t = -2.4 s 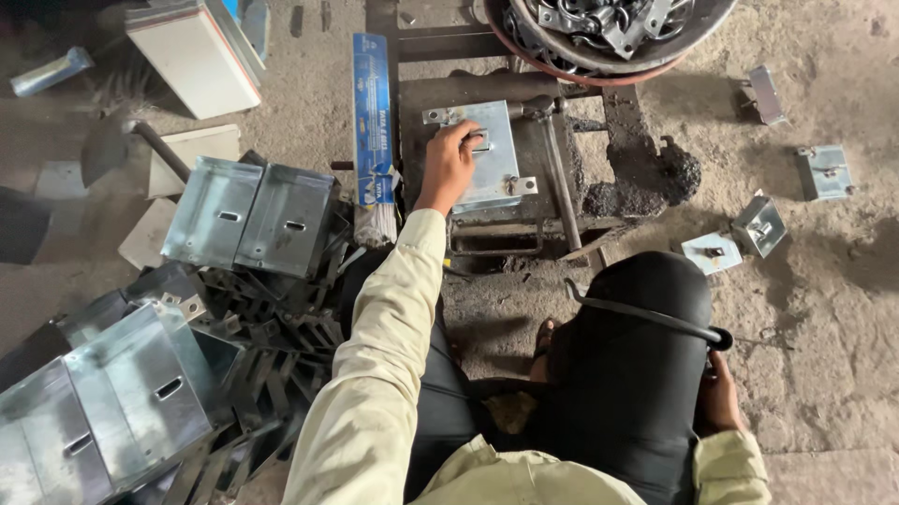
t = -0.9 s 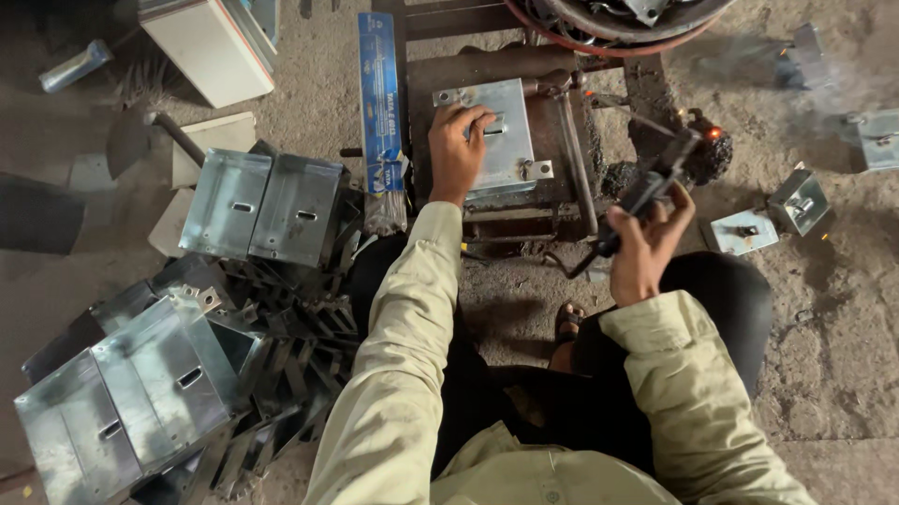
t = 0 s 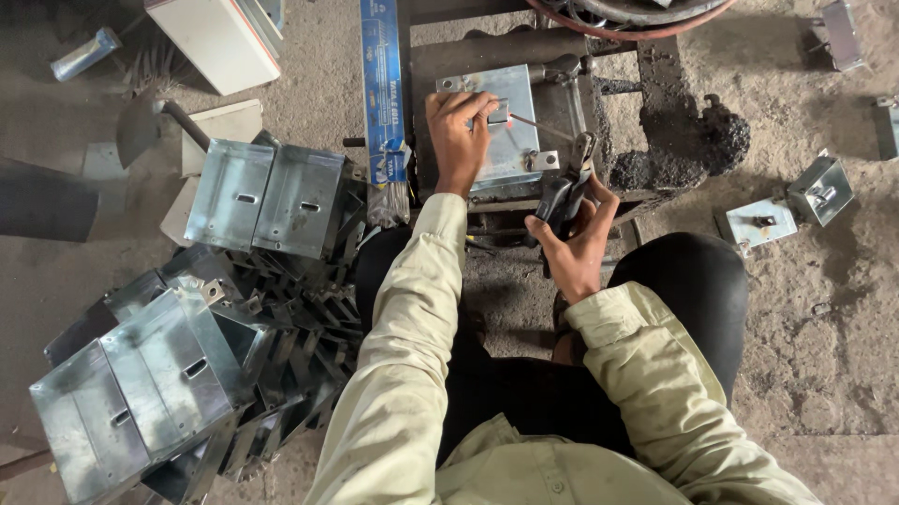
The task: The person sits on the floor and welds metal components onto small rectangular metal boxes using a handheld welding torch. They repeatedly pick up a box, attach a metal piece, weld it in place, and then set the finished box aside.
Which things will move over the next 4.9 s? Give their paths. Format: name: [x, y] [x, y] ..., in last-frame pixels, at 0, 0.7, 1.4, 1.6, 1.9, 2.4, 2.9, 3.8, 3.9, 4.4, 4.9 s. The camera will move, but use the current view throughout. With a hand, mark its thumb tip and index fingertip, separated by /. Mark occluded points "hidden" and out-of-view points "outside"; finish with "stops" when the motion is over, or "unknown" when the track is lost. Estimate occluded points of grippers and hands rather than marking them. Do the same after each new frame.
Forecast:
welding electrode holder: [566, 194] [567, 195] [576, 193] [567, 192] [567, 193] [561, 190] [564, 188] [778, 325] [766, 336] [819, 352] [819, 352]
metal box with ring bracket: [493, 126] [494, 127] [494, 127] [493, 127] [493, 128] [495, 130] [495, 127] [487, 130] [488, 129] [506, 130] [492, 96]
left hand: [494, 103]/[493, 99] [493, 104]/[495, 99] [490, 110]/[493, 101] [490, 107]/[492, 98] [489, 111]/[491, 106] [487, 105]/[493, 100] [483, 114]/[487, 104] [486, 110]/[488, 107] [488, 109]/[489, 106] [539, 182]/[461, 157] [521, 128]/[459, 132]
right hand: [531, 218]/[587, 177] [528, 218]/[583, 182] [534, 215]/[593, 177] [529, 218]/[585, 178] [526, 219]/[581, 180] [524, 219]/[578, 182] [526, 220]/[577, 176] [826, 340]/[784, 321] [796, 339]/[746, 323] [837, 336]/[806, 354] [666, 322]/[671, 335]

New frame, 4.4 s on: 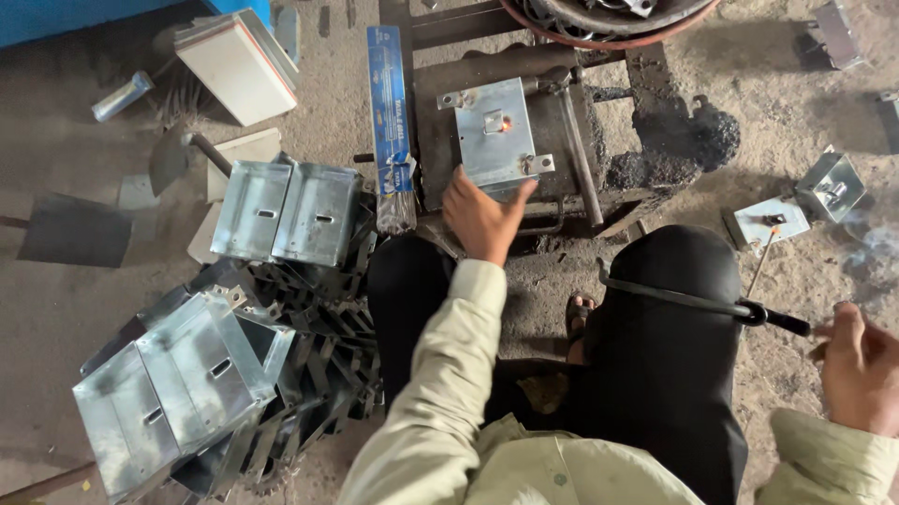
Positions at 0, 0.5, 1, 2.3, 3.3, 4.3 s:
metal box with ring bracket: [494, 133] [478, 103] [520, 160] [540, 172] [499, 157] [512, 163]
left hand: [529, 180]/[455, 162] [506, 130]/[453, 139] [452, 219]/[518, 185] [480, 224]/[546, 213] [452, 213]/[538, 197] [463, 180]/[557, 177]
right hand: [844, 315]/[816, 338] [652, 303]/[660, 317] [518, 223]/[566, 178] [547, 209]/[563, 203] [587, 211]/[601, 191] [549, 227]/[574, 179]

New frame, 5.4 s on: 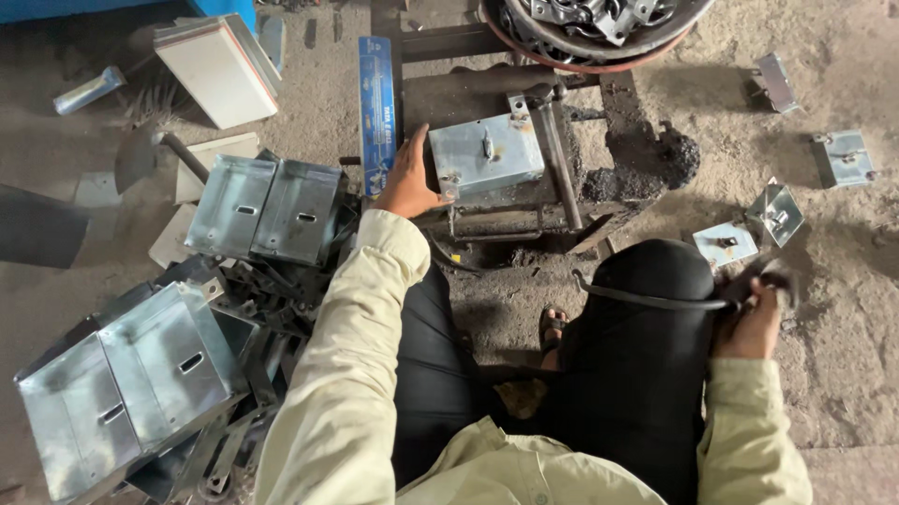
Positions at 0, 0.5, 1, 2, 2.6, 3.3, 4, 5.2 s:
welding electrode holder: [751, 288] [559, 180] [537, 166] [555, 158] [550, 161] [550, 158] [557, 154] [501, 176]
metal box with ring bracket: [486, 154] [475, 144] stops
left hand: [453, 197]/[422, 120] [435, 194]/[419, 161] [442, 190]/[422, 175] [429, 186]/[424, 172] [430, 185]/[424, 174] [427, 187]/[424, 170] [430, 184]/[424, 172] [393, 158]/[390, 150]
right hand: [767, 283]/[755, 274] [546, 198]/[582, 162] [509, 202]/[561, 154] [521, 198]/[567, 151] [511, 200]/[558, 152] [518, 201]/[557, 154] [525, 193]/[560, 144] [510, 217]/[523, 173]

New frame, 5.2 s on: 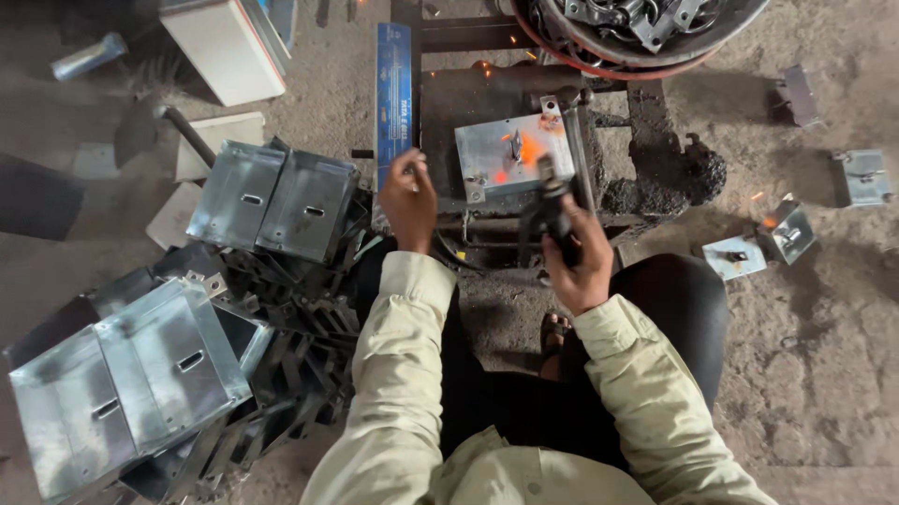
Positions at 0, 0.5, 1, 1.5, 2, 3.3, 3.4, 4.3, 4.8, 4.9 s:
welding electrode holder: [553, 208] [500, 218] [500, 211] [502, 207] [502, 207] [519, 201] [512, 202] [501, 205] [505, 200] [507, 199]
left hand: [419, 163]/[416, 154] [397, 162]/[393, 156] [401, 158]/[399, 153] [401, 161]/[400, 156] [401, 164]/[399, 158] [398, 163]/[399, 157] [398, 162]/[399, 156] [391, 163]/[391, 155] stops
right hand: [546, 242]/[566, 198] [526, 243]/[502, 215] [523, 242]/[501, 213] [528, 242]/[504, 210] [525, 243]/[507, 211] [525, 234]/[525, 199] [523, 237]/[519, 200] stops

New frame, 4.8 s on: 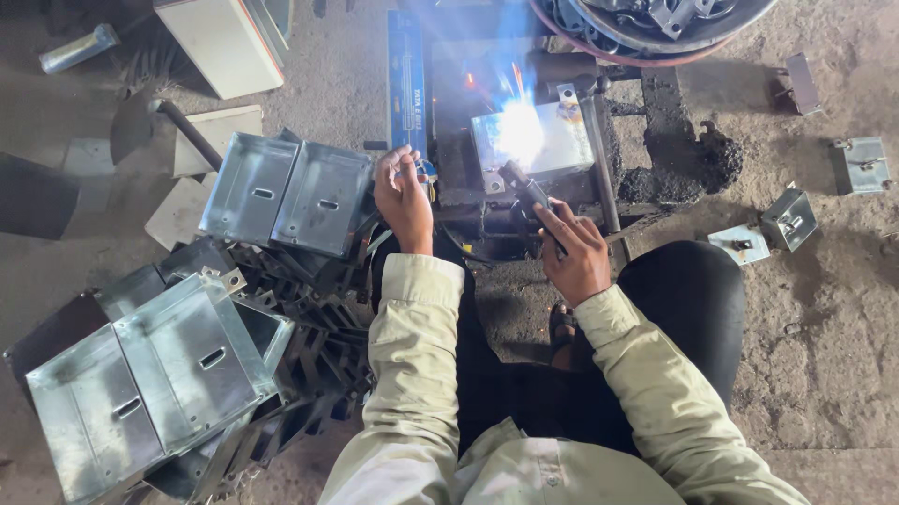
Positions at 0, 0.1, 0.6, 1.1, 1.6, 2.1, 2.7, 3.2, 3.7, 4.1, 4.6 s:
welding electrode holder: [530, 196] [532, 196] [526, 198] [520, 203] [522, 199] [527, 196] [526, 195] [716, 209] [734, 366] [763, 357] [763, 357]
metal box with ring bracket: [532, 143] [532, 143] [532, 143] [532, 143] [532, 143] [532, 143] [532, 143] [532, 143] [551, 146] [611, 139] hidden
left hand: [405, 156]/[407, 147] [406, 156]/[408, 147] [407, 156]/[408, 146] [404, 156]/[405, 148] [404, 155]/[405, 147] [404, 155]/[406, 145] [403, 155]/[404, 145] [452, 174]/[424, 131] [494, 189]/[478, 119] [530, 165]/[518, 163] [655, 248]/[646, 196]
right hand: [547, 236]/[539, 201] [547, 235]/[541, 201] [542, 233]/[533, 203] [545, 238]/[529, 208] [547, 237]/[531, 205] [543, 233]/[536, 201] [542, 234]/[532, 206] [746, 225]/[737, 205] [740, 362]/[703, 382] [759, 374]/[764, 413] [684, 370]/[701, 408]

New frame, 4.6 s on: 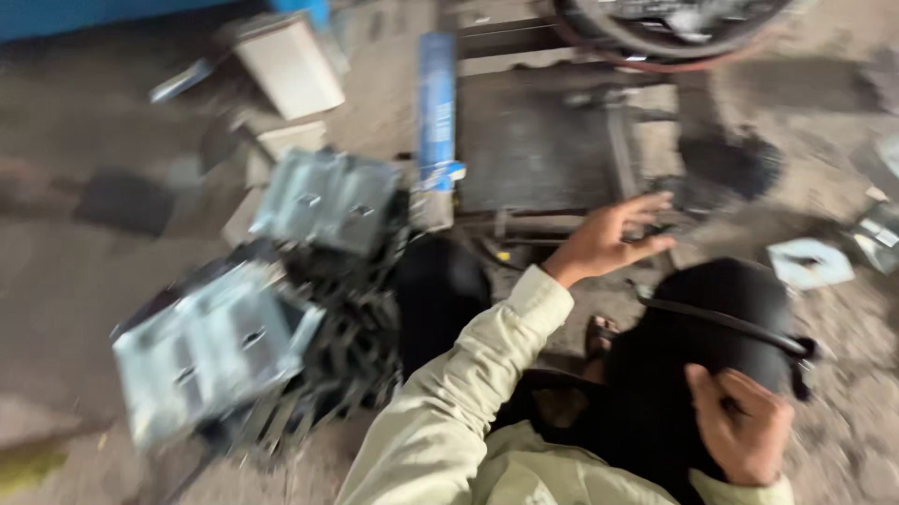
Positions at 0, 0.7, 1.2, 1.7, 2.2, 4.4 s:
slotted metal box: [357, 205] [368, 212] [369, 198] [500, 140] [558, 171] [643, 166]
left hand: [665, 242]/[661, 191] [359, 192]/[354, 199] [390, 218]/[383, 220] [487, 156]/[482, 134] [561, 199]/[570, 187] outside
right hand: [696, 366]/[716, 407] [552, 258]/[571, 263] [554, 267]/[568, 267] [554, 277]/[570, 279] [557, 287]/[559, 279] [519, 374]/[505, 362]

